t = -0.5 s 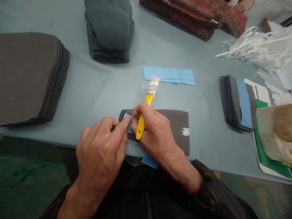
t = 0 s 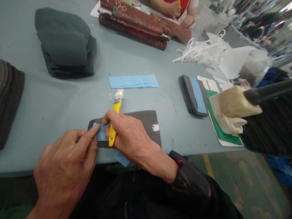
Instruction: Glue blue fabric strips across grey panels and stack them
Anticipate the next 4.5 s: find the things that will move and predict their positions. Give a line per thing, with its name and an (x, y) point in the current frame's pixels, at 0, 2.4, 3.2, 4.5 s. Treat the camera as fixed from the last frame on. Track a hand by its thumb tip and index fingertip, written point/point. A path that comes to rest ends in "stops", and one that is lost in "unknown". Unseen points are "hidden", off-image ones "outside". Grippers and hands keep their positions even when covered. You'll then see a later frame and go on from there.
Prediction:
yellow-handled glue brush: (116, 114) (177, 116) (166, 128) (161, 116)
blue fabric strip: (104, 134) (130, 129) (126, 131) (122, 132)
grey panel with dark backing: (139, 123) (132, 130) (129, 133) (125, 133)
left hand: (94, 138)/(96, 126) (94, 137)/(94, 125) (92, 139)/(92, 126) (72, 176)/(72, 162)
right hand: (110, 129)/(102, 123) (164, 125)/(162, 128) (158, 134)/(153, 137) (145, 126)/(148, 118)

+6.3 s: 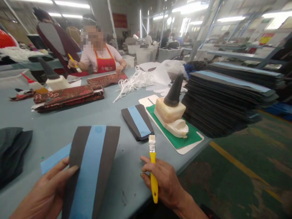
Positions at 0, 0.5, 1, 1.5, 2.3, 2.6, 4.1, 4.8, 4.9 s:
yellow-handled glue brush: (153, 166) (158, 162) (158, 161) (158, 162) (160, 165) (162, 141) (143, 114) (138, 161) (137, 161)
blue fabric strip: (90, 170) (134, 120) (137, 120) (139, 120) (142, 122) stops
grey panel with dark backing: (91, 172) (134, 120) (137, 120) (139, 121) (140, 123) stops
dark fabric backing piece: (10, 149) (10, 149) (10, 149) (10, 149) (10, 149) (10, 149) (10, 149) outside (4, 158)
left hand: (88, 158)/(87, 151) (129, 119)/(129, 113) (133, 118)/(132, 111) (133, 117)/(131, 112) (126, 117)/(124, 117) (128, 121)/(125, 120) (131, 123)/(125, 119) outside outside
right hand: (145, 172)/(143, 174) (152, 168)/(149, 170) (153, 167)/(150, 170) (153, 167)/(150, 171) (153, 168)/(151, 173) (153, 146)/(149, 143) (137, 120)/(138, 117) (128, 176)/(130, 168) (128, 175)/(131, 167)

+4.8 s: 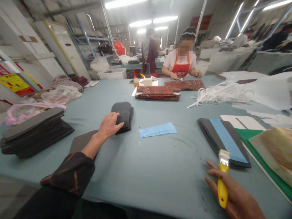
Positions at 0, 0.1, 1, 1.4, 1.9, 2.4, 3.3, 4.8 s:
yellow-handled glue brush: (223, 176) (222, 175) (224, 174) (231, 176) (223, 181) (188, 186) (178, 180) (168, 168)
dark fabric backing piece: (121, 113) (121, 114) (133, 120) (141, 125) (158, 173) (153, 173) (155, 174) (150, 173)
right hand: (206, 182)/(206, 175) (206, 180)/(207, 174) (208, 176)/(208, 174) (214, 175)/(214, 173) (207, 181)/(205, 179) (179, 189)/(176, 191) (163, 194)/(166, 187) (164, 176)/(158, 172)

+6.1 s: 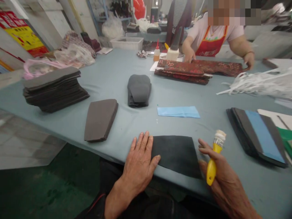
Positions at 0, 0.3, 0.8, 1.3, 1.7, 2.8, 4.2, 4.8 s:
yellow-handled glue brush: hidden (231, 165) (171, 143) (147, 135) (136, 137) (120, 124) (115, 119) (118, 110)
left hand: (158, 156)/(153, 136) (151, 154)/(150, 137) (114, 154)/(117, 144) (93, 135)/(97, 126) (93, 130)/(97, 123) (99, 128)/(105, 122) (99, 128)/(105, 123) (99, 130)/(104, 123)

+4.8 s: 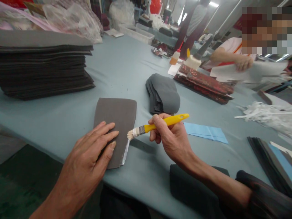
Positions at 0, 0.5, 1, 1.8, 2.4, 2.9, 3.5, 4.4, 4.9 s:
yellow-handled glue brush: (158, 125) (156, 110) (153, 98) (150, 85) (144, 102) (108, 150) (111, 119) (114, 85) (108, 112)
left hand: (112, 147)/(119, 134) (112, 149)/(119, 135) (111, 150)/(118, 135) (110, 149)/(118, 135) (146, 147)/(138, 124) (142, 140)/(145, 125) (147, 146)/(144, 124) (147, 145)/(136, 126) (148, 144)/(140, 126)
right hand: (149, 112)/(149, 125) (150, 99)/(148, 110) (146, 89)/(146, 100) (144, 79)/(144, 91) (130, 83)/(131, 103) (88, 138)/(101, 158) (97, 110)/(103, 126) (105, 77)/(106, 87) (96, 104)/(100, 118)

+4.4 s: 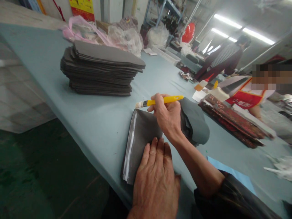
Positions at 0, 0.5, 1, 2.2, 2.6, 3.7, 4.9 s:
yellow-handled glue brush: (159, 102) (157, 129) (262, 174) hidden outside hidden outside
grey panel: (144, 143) (144, 143) (144, 143) (147, 137) (148, 138) (235, 196) outside
left hand: (174, 170)/(167, 145) (175, 169)/(170, 146) (177, 171)/(165, 147) (155, 203)/(146, 151) (157, 199)/(146, 154) outside outside
right hand: (154, 94)/(150, 101) (149, 119)/(146, 131) (273, 149)/(233, 157) unknown

